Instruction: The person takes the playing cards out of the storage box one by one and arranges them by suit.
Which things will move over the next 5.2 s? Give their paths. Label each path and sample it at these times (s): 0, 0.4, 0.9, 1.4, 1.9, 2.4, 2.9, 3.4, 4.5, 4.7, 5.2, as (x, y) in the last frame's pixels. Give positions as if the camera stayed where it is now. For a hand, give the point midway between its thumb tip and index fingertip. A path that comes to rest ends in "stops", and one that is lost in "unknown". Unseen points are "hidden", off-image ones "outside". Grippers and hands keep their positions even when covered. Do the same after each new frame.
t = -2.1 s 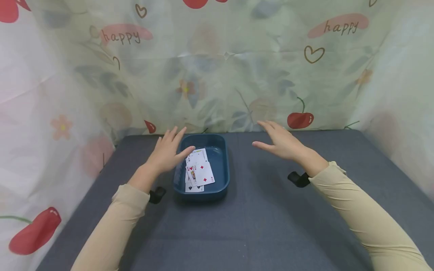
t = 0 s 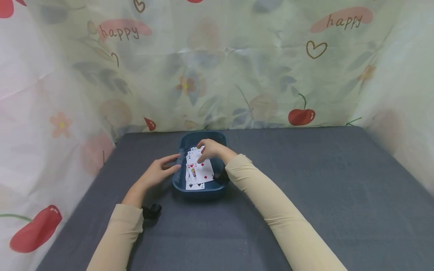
two of diamonds card: (204, 171) (204, 172) (203, 172) (202, 167) (202, 157) (216, 148) (238, 137) (247, 139) (242, 141) stops
right hand: (198, 154) (200, 161) (200, 162) (199, 155) (202, 144) (216, 136) (241, 129) (252, 134) (248, 137) (247, 137) (239, 131)

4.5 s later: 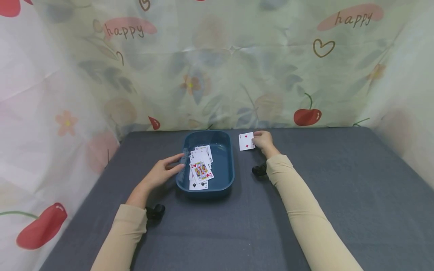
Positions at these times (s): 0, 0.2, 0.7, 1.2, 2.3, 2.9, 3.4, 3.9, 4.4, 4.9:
king of hearts card: (201, 172) (201, 172) (201, 172) (201, 172) (201, 172) (201, 172) (202, 172) (197, 164) (202, 155) (215, 147)
right hand: (252, 137) (251, 136) (243, 130) (220, 130) (197, 156) (200, 163) (201, 163) (199, 156) (202, 146) (216, 136)

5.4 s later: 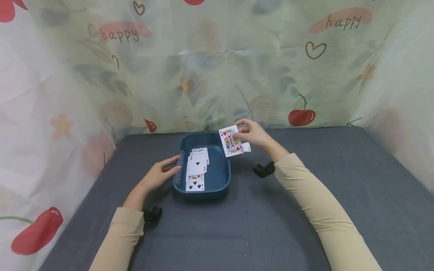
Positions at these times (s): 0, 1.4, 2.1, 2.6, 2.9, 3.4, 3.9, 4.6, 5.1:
king of hearts card: (231, 141) (266, 139) (264, 141) stops
right hand: (233, 131) (271, 133) (269, 136) (268, 137) (270, 137) (254, 131) (223, 133) (197, 142) (197, 149)

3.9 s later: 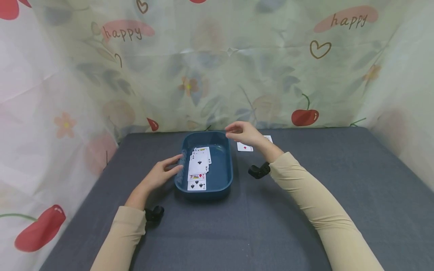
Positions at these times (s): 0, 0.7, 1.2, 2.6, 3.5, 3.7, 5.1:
ace of clubs card: (199, 163) (199, 163) (199, 163) (197, 161) (211, 146) (216, 143) (281, 137)
right hand: (226, 133) (199, 141) (199, 149) (200, 154) (212, 137) (219, 134) (285, 132)

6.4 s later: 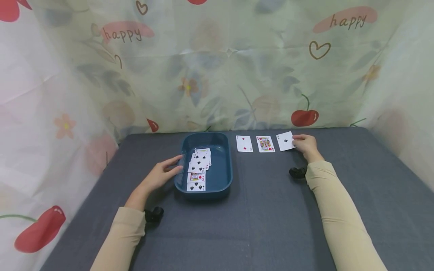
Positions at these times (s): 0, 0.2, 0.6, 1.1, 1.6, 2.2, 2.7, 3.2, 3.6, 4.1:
right hand: (291, 139) (291, 140) (290, 138) (270, 133) (237, 132) (204, 138) (197, 146) (198, 155) (201, 159) (200, 156)

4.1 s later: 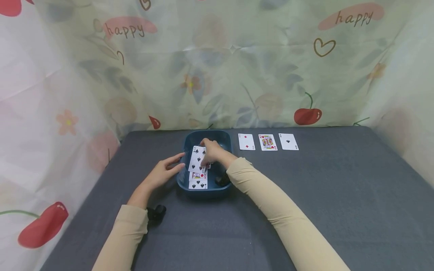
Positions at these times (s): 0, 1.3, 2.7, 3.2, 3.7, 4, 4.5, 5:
five of spades card: (199, 160) (228, 138) (307, 137) (313, 141) (310, 141) (309, 145) stops
right hand: (202, 154) (232, 132) (310, 135) (317, 139) (314, 141) (314, 139) (287, 131) (247, 131)

